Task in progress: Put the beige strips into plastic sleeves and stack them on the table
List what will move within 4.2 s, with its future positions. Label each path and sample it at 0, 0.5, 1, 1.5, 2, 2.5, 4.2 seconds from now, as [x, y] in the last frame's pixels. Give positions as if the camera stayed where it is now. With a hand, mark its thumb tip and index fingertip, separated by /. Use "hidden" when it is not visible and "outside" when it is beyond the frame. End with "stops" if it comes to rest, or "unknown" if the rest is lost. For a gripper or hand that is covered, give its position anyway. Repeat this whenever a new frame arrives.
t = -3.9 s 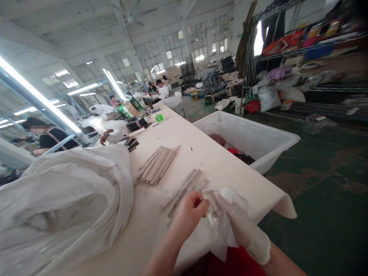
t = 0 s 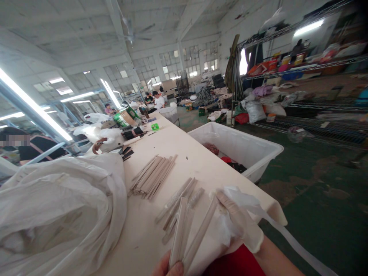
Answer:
bunch of clear plastic sleeves: hidden hidden [219, 234] [216, 247] [213, 248] [219, 234] [209, 248]
handful of beige strips: hidden hidden [177, 223] [184, 211] [191, 198] [185, 197] [188, 209]
beige strip in clear sleeve: hidden hidden [200, 221] [201, 206] [196, 198] [194, 195] hidden

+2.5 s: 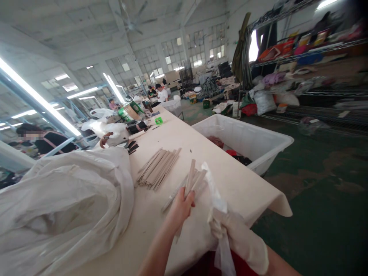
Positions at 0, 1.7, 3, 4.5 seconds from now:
bunch of clear plastic sleeves: [221, 222] [211, 234] [219, 234] [223, 218]
handful of beige strips: [188, 188] [191, 198] [207, 190] [211, 196]
left hand: [194, 193]/[193, 198] [195, 218]/[194, 221] [205, 199]/[203, 212] [217, 218]/[214, 220]
right hand: [210, 210]/[214, 223] [204, 205]/[202, 212] [206, 209]/[206, 216] [213, 197]/[208, 200]

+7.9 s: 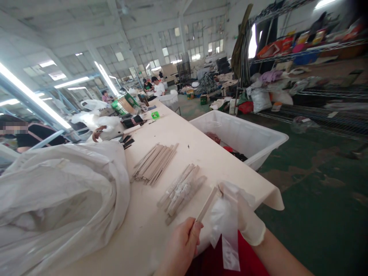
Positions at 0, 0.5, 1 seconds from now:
bunch of clear plastic sleeves: [227, 215] [216, 222] [219, 230]
handful of beige strips: [206, 207] [201, 213] [207, 205]
left hand: [199, 223]/[203, 234] [194, 225]/[200, 238] [189, 223]/[190, 225]
right hand: [222, 183]/[217, 180] [206, 205]/[206, 214] [213, 196]/[207, 196]

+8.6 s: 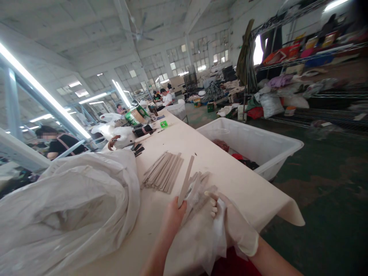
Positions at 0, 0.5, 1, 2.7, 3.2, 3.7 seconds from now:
bunch of clear plastic sleeves: [212, 233] [212, 231] [214, 228] [218, 239] [228, 217] [220, 236]
handful of beige strips: [185, 182] [196, 186] [195, 189] [198, 194] [188, 198] [193, 196]
left hand: [185, 201]/[184, 206] [203, 216]/[201, 215] [202, 219]/[199, 217] [201, 219]/[202, 225] [197, 222]/[193, 224] [196, 216]/[195, 218]

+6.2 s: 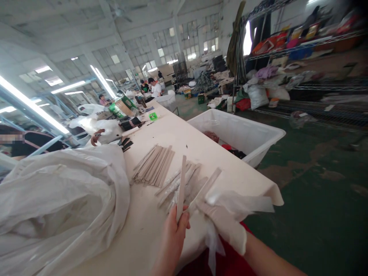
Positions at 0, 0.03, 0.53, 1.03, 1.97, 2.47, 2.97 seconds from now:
bunch of clear plastic sleeves: [217, 219] [215, 224] [213, 226] [215, 210] [221, 210] [224, 210] [217, 223]
handful of beige strips: [181, 189] [182, 188] [175, 183] [207, 187] [193, 181] [193, 211] [197, 202]
beige strip in clear sleeve: [205, 191] [204, 192] [193, 187] hidden hidden hidden hidden
left hand: [186, 215]/[186, 214] [186, 214]/[185, 213] [182, 201]/[181, 205] [199, 206]/[199, 209] [197, 204]/[193, 202] [181, 230]/[180, 223] [183, 222]/[183, 210]
right hand: [200, 199]/[197, 209] [198, 201]/[195, 209] [201, 196]/[194, 199] [207, 200]/[203, 185] unknown

